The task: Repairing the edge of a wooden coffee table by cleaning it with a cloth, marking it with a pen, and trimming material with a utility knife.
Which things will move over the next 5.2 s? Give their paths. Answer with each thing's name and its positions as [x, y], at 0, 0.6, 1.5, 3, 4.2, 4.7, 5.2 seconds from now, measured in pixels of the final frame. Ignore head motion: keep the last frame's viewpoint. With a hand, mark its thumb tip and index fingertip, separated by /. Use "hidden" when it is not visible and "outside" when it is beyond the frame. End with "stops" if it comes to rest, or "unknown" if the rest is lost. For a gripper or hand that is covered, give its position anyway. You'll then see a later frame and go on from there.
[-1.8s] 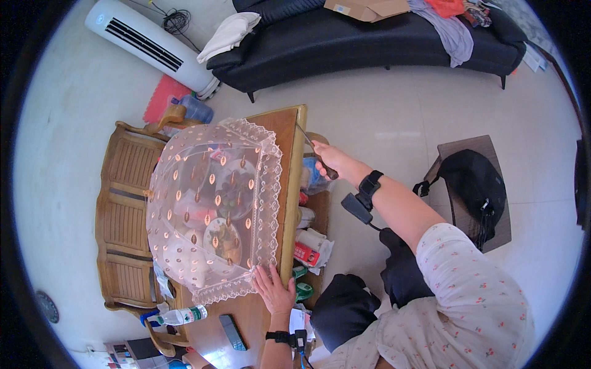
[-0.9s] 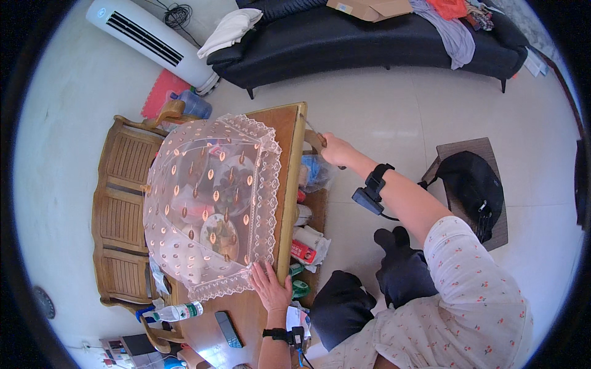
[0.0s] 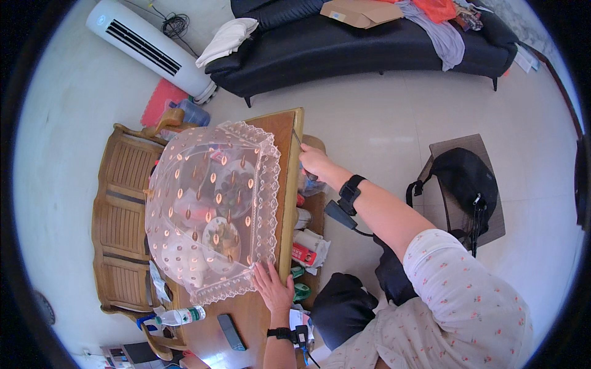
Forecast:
knife with brown handle: [303, 150] [304, 140] [307, 141] [309, 148] [316, 192] [316, 204] [321, 232]
right hand: [297, 157]/[295, 150] [300, 142]/[296, 141] [307, 147]/[307, 147] [314, 160]/[312, 152] [316, 202]/[312, 188] [318, 213]/[312, 196] [324, 236]/[315, 219]

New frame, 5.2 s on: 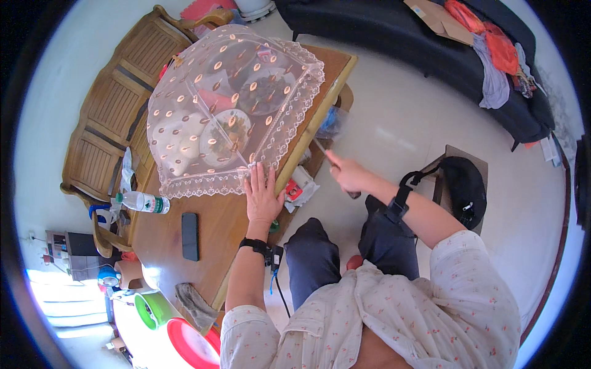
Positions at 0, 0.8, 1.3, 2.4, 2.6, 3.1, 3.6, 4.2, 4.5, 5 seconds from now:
knife with brown handle: [331, 161] [327, 167] [331, 158] [319, 172] [317, 178] [305, 195] [296, 210] [283, 232] [279, 239] [279, 240]
left hand: [282, 191]/[271, 168] [317, 169]/[314, 165] [323, 149]/[328, 150] [311, 164]/[313, 165] [308, 169]/[310, 171] [296, 187]/[299, 189] [284, 205]/[289, 206] [273, 225]/[277, 227] [270, 231]/[272, 232] [269, 233]/[272, 234]
right hand: [334, 165]/[330, 149] [330, 177]/[326, 160] [343, 169]/[336, 157] [335, 187]/[321, 170] [332, 193]/[318, 175] [322, 212]/[306, 193] unknown

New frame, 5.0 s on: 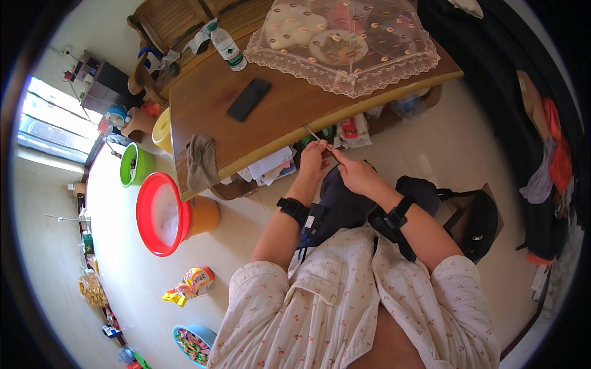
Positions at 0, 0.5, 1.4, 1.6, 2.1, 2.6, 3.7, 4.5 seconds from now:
knife with brown handle: [330, 149] [299, 161] [318, 154] [337, 145] [363, 142] [387, 132] [430, 111] [424, 114]
left hand: [323, 140]/[325, 143] [292, 153]/[294, 154] [310, 145]/[312, 146] [332, 137]/[335, 138] [355, 127]/[359, 129] [381, 117]/[384, 120] [426, 101]/[427, 104] [417, 102]/[418, 105]
right hand: [342, 167]/[334, 149] [312, 178]/[304, 160] [329, 172]/[323, 155] [348, 165]/[343, 147] [373, 160]/[373, 147] [397, 146]/[395, 135] [436, 123]/[436, 115] [434, 123]/[430, 117]

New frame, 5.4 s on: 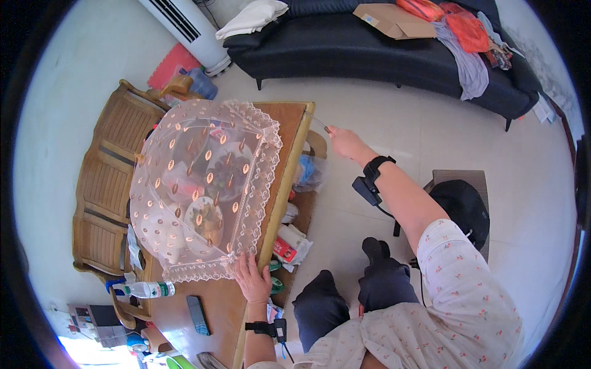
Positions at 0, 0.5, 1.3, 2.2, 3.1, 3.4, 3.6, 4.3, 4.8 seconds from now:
knife with brown handle: [329, 131] [331, 122] [339, 110] [335, 107] [334, 112] [336, 111] [335, 110] [333, 125] [321, 154]
right hand: [331, 135]/[326, 129] [331, 127]/[329, 126] [347, 113]/[343, 112] [339, 108]/[337, 108] [339, 113]/[335, 110] [342, 114]/[341, 114] [344, 113]/[343, 113] [341, 126]/[339, 127] [325, 162]/[323, 148]

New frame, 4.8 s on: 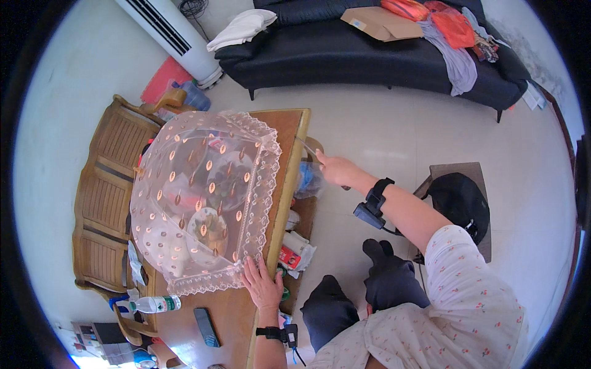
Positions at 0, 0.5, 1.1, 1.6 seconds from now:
knife with brown handle: [319, 159] [314, 151] [320, 133] [320, 147]
right hand: [324, 166]/[321, 153] [315, 151]/[313, 143] [317, 137]/[316, 138] [318, 147]/[316, 141]

